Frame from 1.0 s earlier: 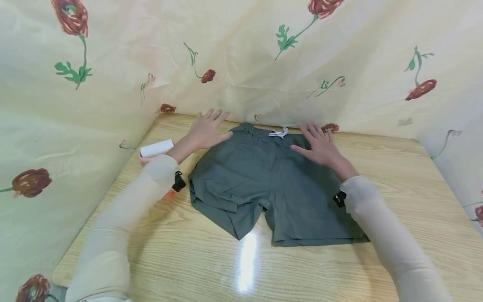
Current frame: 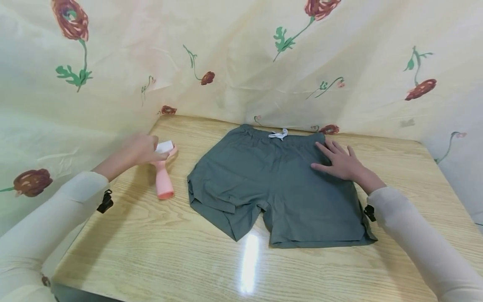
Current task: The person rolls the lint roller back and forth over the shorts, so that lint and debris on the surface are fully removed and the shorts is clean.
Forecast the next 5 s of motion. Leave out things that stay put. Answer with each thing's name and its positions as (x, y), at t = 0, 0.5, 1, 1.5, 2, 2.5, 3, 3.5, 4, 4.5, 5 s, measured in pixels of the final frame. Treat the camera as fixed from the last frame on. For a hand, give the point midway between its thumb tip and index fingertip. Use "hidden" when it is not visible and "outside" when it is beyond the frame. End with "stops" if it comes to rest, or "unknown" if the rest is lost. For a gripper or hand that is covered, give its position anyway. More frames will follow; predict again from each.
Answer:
pink lint roller: (161, 163) (164, 156) (174, 145) (183, 134) (180, 128) (177, 129) (180, 126) (193, 115) (232, 125) (260, 131) (278, 137)
left hand: (169, 153) (168, 166) (182, 155) (195, 150) (185, 139) (178, 136) (177, 131) (193, 120) (229, 126) (258, 132) (277, 136)

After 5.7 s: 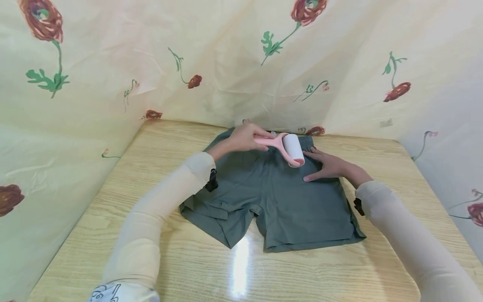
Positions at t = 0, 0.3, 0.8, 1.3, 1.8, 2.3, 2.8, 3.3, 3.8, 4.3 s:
pink lint roller: (281, 144) (282, 150) (280, 152) (277, 152) (272, 150) (257, 150) (252, 149) (240, 149) (235, 148) (230, 147)
left hand: (279, 142) (281, 148) (281, 149) (278, 149) (272, 148) (258, 147) (253, 147) (240, 146) (234, 145) (229, 144)

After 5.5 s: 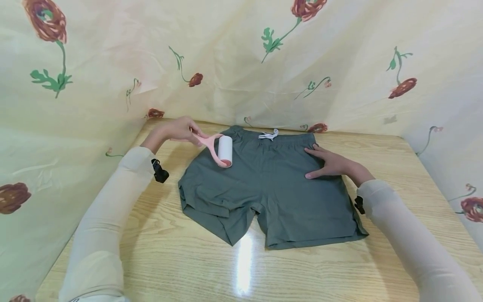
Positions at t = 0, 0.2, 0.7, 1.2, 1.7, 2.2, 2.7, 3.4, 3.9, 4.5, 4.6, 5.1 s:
pink lint roller: (213, 144) (216, 143) (243, 138) (269, 144) (284, 154) (287, 163) (285, 164) (276, 164) (264, 163) (255, 163) (254, 162) (250, 162)
left hand: (212, 141) (216, 139) (243, 135) (268, 141) (284, 149) (288, 158) (285, 161) (276, 160) (265, 160) (255, 159) (253, 159) (249, 158)

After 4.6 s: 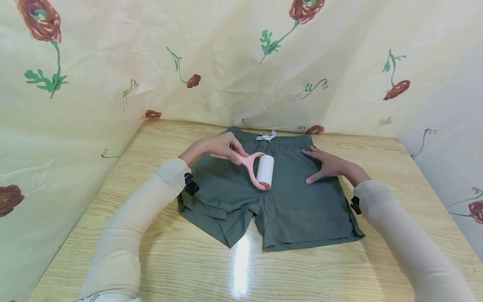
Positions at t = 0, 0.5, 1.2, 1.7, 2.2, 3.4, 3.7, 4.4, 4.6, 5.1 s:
pink lint roller: (252, 164) (248, 163) (240, 163) (232, 161) (225, 160) (228, 155) (237, 152) (267, 163) (272, 168) (275, 170)
left hand: (251, 160) (247, 159) (239, 159) (232, 157) (225, 156) (228, 151) (237, 148) (267, 159) (273, 163) (275, 166)

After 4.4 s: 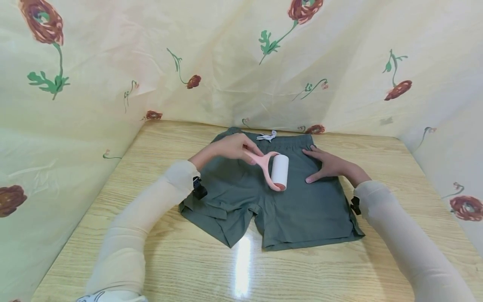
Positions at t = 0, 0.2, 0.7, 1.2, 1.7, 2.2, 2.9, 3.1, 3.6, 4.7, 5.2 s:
pink lint roller: (266, 164) (272, 168) (275, 170) (268, 171) (257, 172) (251, 171) (243, 170) (236, 168) (226, 167) (210, 163) (214, 156)
left hand: (267, 159) (272, 164) (274, 166) (267, 168) (255, 168) (250, 167) (242, 166) (235, 165) (225, 164) (209, 159) (213, 153)

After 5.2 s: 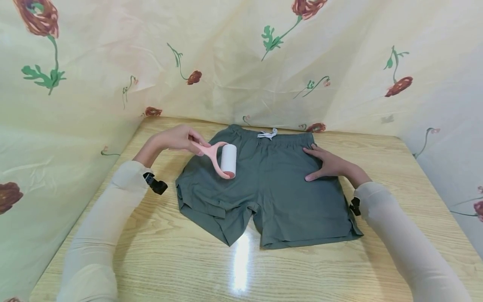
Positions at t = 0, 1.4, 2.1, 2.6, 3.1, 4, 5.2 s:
pink lint roller: (215, 154) (277, 159) (290, 186) (283, 184) (262, 176) (230, 167) (195, 155)
left hand: (214, 151) (275, 156) (290, 181) (282, 178) (261, 172) (228, 163) (193, 151)

